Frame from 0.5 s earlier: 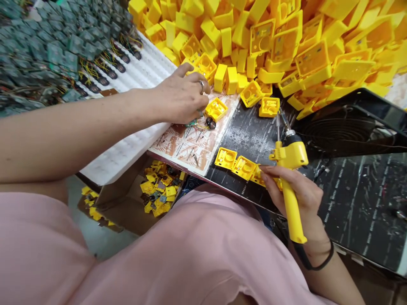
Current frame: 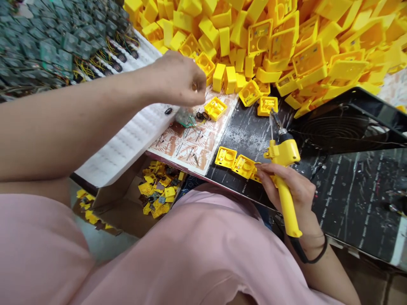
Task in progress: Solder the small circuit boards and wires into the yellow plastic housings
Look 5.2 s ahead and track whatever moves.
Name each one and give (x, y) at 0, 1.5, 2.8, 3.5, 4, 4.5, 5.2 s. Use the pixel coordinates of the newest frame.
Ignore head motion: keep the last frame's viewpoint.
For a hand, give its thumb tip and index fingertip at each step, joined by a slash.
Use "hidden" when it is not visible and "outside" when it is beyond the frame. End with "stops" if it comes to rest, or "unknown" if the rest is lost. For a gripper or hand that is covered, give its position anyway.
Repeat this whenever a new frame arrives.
yellow soldering gun: (282, 154) (301, 178) (262, 187) (285, 179) (294, 180) (271, 161) (247, 143)
yellow plastic housing: (226, 158) (226, 158) (226, 158) (226, 158) (222, 157) (223, 158) (215, 171)
yellow plastic housing: (258, 174) (266, 179) stops
right hand: (257, 171)/(256, 168) (308, 211)/(335, 163) (266, 201)/(271, 208) (296, 210)/(301, 173) (313, 204)/(316, 170) unknown

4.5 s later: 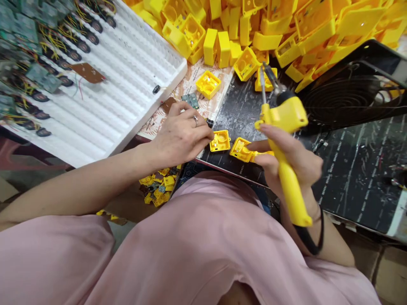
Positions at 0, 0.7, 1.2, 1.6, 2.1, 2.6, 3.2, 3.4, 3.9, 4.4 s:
yellow soldering gun: (269, 137) (244, 120) (247, 118) (308, 174) (254, 169) (279, 164) (273, 131) (284, 122) (272, 117) (263, 114)
yellow plastic housing: (219, 141) (211, 154) (221, 142) (221, 141) (222, 141) (222, 142) (227, 152) (230, 155) stops
yellow plastic housing: (242, 150) (234, 150) (238, 147) (245, 149) (245, 149) (245, 149) (250, 152) (254, 144) (248, 137) (237, 136)
yellow plastic housing: (259, 157) (259, 157) (259, 157) (259, 157) (259, 157) (259, 157) (265, 152) (267, 150) hidden hidden
green circuit board with wires: (190, 101) (190, 101) (190, 101) (190, 101) (190, 101) (190, 101) (190, 101) (190, 101) (193, 117) (197, 108)
left hand: (211, 135)/(209, 142) (207, 135)/(209, 142) (212, 136)/(208, 144) (210, 138)/(208, 143) (208, 139)/(205, 143) (209, 139)/(205, 142) (220, 157)/(227, 147) (226, 154)/(229, 136) (196, 124)/(190, 118) (197, 105)/(195, 109)

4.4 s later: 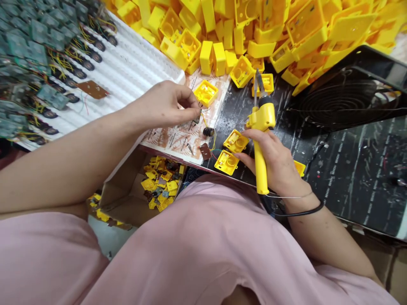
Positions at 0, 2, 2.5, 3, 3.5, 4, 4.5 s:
yellow soldering gun: (261, 119) (335, 151) (288, 169) (270, 164) (264, 141) (259, 122) (301, 176)
left hand: (196, 113)/(194, 116) (227, 128)/(226, 133) (228, 130)/(224, 133) (230, 130)/(228, 135) (230, 129)/(224, 135) (225, 133)/(226, 139) (222, 140)/(218, 145)
right hand: (235, 152)/(235, 134) (351, 195)/(391, 136) (281, 181)/(308, 170) (261, 177)/(276, 186) unknown

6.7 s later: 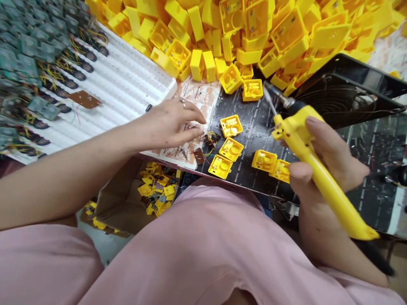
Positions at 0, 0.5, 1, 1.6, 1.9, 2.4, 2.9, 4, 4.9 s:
yellow soldering gun: hidden (250, 91) (318, 135) (272, 151) (265, 151) (277, 151) hidden (282, 147) (304, 129)
yellow plastic housing: (231, 126) (238, 121) (236, 133) stops
left hand: (200, 128)/(200, 128) (204, 127)/(207, 131) (222, 124)/(224, 126) (227, 122)/(224, 125) (227, 123)/(225, 127) (225, 124)/(223, 127) (224, 125)/(224, 126) (224, 122)/(222, 125) (226, 130)/(221, 133)

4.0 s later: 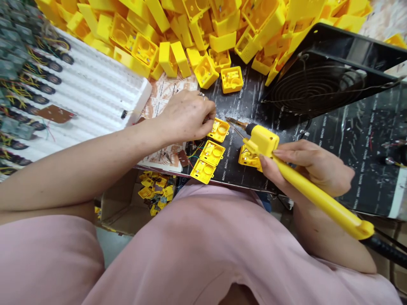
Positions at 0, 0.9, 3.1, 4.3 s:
yellow soldering gun: (263, 142) (280, 121) (257, 153) (254, 150)
left hand: (207, 119)/(207, 121) (208, 128)/(205, 131) (208, 127)/(209, 130) (206, 126)/(207, 132)
right hand: (255, 155)/(267, 163) (250, 157)/(250, 132) (255, 168)/(263, 174) (245, 165)/(255, 167)

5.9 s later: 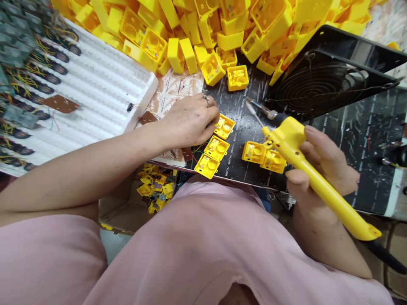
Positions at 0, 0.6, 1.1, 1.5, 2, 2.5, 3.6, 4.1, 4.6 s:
yellow soldering gun: (286, 138) (276, 137) (260, 129) (265, 126) (263, 126) (273, 132) (264, 131) (270, 138) hidden
yellow plastic housing: (254, 152) (252, 153) (237, 149) (238, 146) (237, 149) (236, 148) (244, 150) (239, 149) (240, 150)
yellow plastic housing: (274, 161) (266, 161) (249, 159) (250, 156) (252, 156) (255, 156) (257, 158) stops
yellow plastic housing: (212, 69) (212, 69) (212, 69) (217, 65) (213, 145) (219, 136) (225, 141) stops
yellow plastic housing: (227, 57) (227, 57) (227, 57) (215, 81) (198, 118) (194, 114) (206, 135) stops
brown circuit board with wires: (148, 119) (148, 119) (148, 119) (148, 119) (148, 119) (148, 119) (148, 119) (162, 129) (180, 142)
left hand: (211, 120)/(213, 120) (202, 149)/(218, 136) (144, 188)/(144, 191) (243, 89)/(249, 72) (205, 155)/(222, 130) (222, 140)/(224, 118) (196, 134)/(207, 118) (162, 115)/(164, 122) (193, 132)/(192, 131)
right hand: (285, 175)/(308, 130) (247, 172)/(254, 153) (234, 160)/(236, 147) (234, 156)/(241, 139) (233, 164)/(239, 139) (246, 167)/(251, 146) (239, 157)/(242, 142) (245, 155)/(242, 155) unknown

